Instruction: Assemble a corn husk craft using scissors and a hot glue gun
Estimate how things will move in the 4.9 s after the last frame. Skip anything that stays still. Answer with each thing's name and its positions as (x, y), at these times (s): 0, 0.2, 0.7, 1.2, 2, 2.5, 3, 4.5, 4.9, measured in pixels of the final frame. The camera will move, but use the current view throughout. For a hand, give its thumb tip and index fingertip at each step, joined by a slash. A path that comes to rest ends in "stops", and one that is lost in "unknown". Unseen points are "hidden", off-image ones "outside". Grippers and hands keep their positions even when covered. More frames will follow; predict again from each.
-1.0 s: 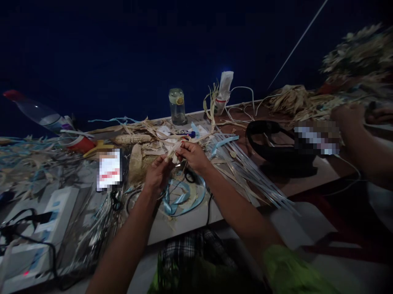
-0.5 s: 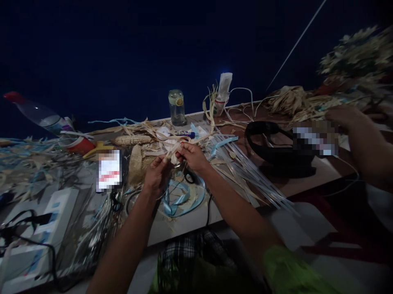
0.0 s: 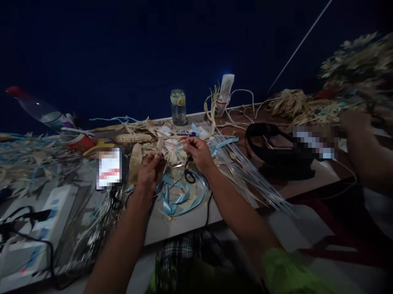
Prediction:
left hand: (161, 155)/(157, 157) (164, 156)/(161, 156) (171, 160)/(170, 159) (172, 164)/(171, 162) (171, 164)/(171, 164) (171, 164)/(172, 163) (170, 161)/(170, 160) (171, 161)/(174, 161) (166, 159)/(168, 159)
right hand: (184, 144)/(185, 145) (179, 150)/(178, 147) (172, 154)/(175, 156) (174, 154)/(177, 157) (173, 157)/(175, 159) (174, 160)/(174, 159) (169, 163)/(172, 159) (185, 146)/(188, 147) (191, 149)/(190, 150)

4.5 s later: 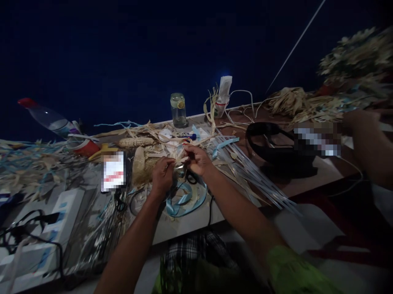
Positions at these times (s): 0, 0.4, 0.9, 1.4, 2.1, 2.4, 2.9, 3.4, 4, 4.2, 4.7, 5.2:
corn husk craft piece: (178, 159) (175, 156) (174, 155) (173, 157) (173, 156) (172, 154) (179, 159) (180, 162) (175, 152) (173, 152) stops
black-handled scissors: (190, 176) (190, 176) (188, 168) (187, 165) (248, 153) (203, 150) (213, 153) (215, 156) (196, 150) (182, 147) (183, 147) (179, 149)
left hand: (173, 163)/(175, 163) (168, 161)/(170, 161) (168, 161)/(170, 161) (167, 161)/(169, 161) (168, 161)/(169, 160) (167, 161)/(169, 160) (174, 164)/(175, 164) (176, 166)/(177, 167) (170, 161)/(172, 161) (169, 161)/(171, 162) (165, 158)/(162, 157) (175, 162)/(172, 161)
right hand: (186, 148)/(189, 149) (191, 150)/(191, 152) (190, 175)/(193, 159) (189, 178)/(187, 159) (255, 164)/(239, 150) (210, 155)/(200, 146) (222, 159)/(208, 151) (225, 161)/(211, 156) (192, 154)/(193, 145) (175, 152)/(180, 145) (178, 150)/(181, 144) (175, 156)/(177, 146)

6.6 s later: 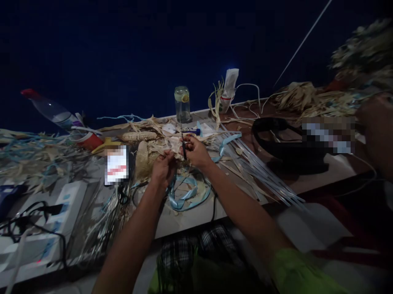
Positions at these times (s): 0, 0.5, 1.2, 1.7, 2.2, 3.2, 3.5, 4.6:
corn husk craft piece: (175, 148) (174, 152) (172, 153) (164, 152) (160, 153) (159, 152) (159, 152) (173, 150)
black-handled scissors: (184, 145) (189, 145) (183, 150) (179, 152) (170, 156) (169, 155) (168, 155) (180, 158)
left hand: (177, 153)/(172, 155) (164, 149)/(160, 154) (174, 153)/(168, 158) (159, 148)/(154, 156) (157, 148)/(155, 156) (159, 148)/(156, 155) (158, 147)/(155, 155) (174, 154)/(175, 159)
right hand: (177, 152)/(179, 141) (185, 144)/(188, 135) (179, 155)/(180, 143) (173, 159)/(175, 148) (169, 167)/(167, 159) (168, 166)/(165, 159) (169, 166)/(165, 160) (181, 162)/(180, 162)

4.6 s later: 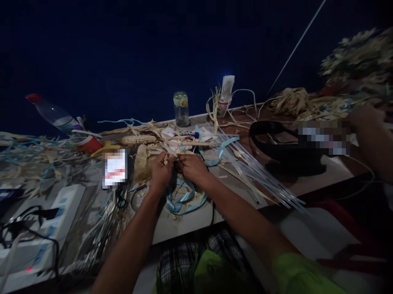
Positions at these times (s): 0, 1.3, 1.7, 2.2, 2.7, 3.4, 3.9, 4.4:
corn husk craft piece: (172, 151) (176, 154) (176, 154) (172, 150) (160, 155) (160, 155) hidden hidden
black-handled scissors: (179, 160) (186, 147) (184, 146) (182, 150) (170, 159) (170, 158) (170, 158) (173, 157)
left hand: (173, 155)/(174, 161) (178, 157)/(178, 164) (179, 158)/(179, 161) (171, 154)/(170, 157) (160, 151)/(162, 154) (161, 151)/(162, 154) unknown
right hand: (180, 163)/(179, 164) (178, 152)/(184, 139) (178, 151)/(186, 138) (174, 156)/(177, 145) (170, 168)/(169, 160) (171, 166)/(167, 161) (172, 166)/(169, 163) (171, 163)/(171, 157)

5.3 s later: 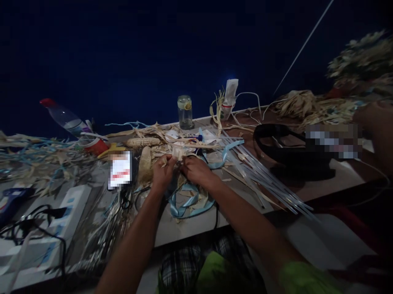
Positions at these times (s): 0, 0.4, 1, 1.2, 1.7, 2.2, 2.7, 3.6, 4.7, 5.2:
corn husk craft piece: (177, 154) (177, 154) (179, 158) (183, 158) (185, 155) (186, 156) (184, 157) (181, 154) (164, 151) (163, 147)
left hand: (176, 159)/(176, 162) (176, 159)/(177, 162) (182, 161)/(181, 165) (187, 163)/(185, 160) (181, 162)/(185, 152) (183, 164)/(181, 154) (183, 164)/(181, 160) (180, 160)/(177, 159) (162, 154)/(159, 153) (164, 155)/(161, 154)
right hand: (182, 167)/(182, 165) (181, 166)/(180, 165) (182, 154)/(182, 156) (184, 152)/(187, 158) (188, 145)/(190, 150) (188, 145)/(188, 149) (185, 148)/(185, 152) (203, 135)/(191, 143) (192, 157)/(189, 155) (209, 153)/(204, 139)

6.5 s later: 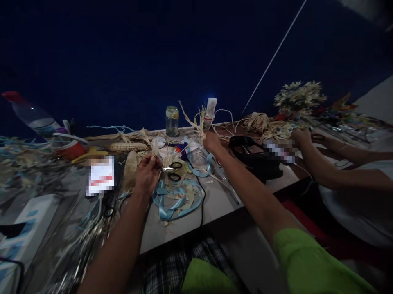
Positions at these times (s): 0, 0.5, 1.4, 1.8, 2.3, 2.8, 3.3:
blue hot glue gun: (181, 148) (181, 147) (188, 147) (191, 147) (188, 148) (188, 150) (185, 152)
long dried corn husk strip: (195, 127) (205, 144) stops
right hand: (204, 140)/(204, 136) (180, 155)/(181, 157) unknown

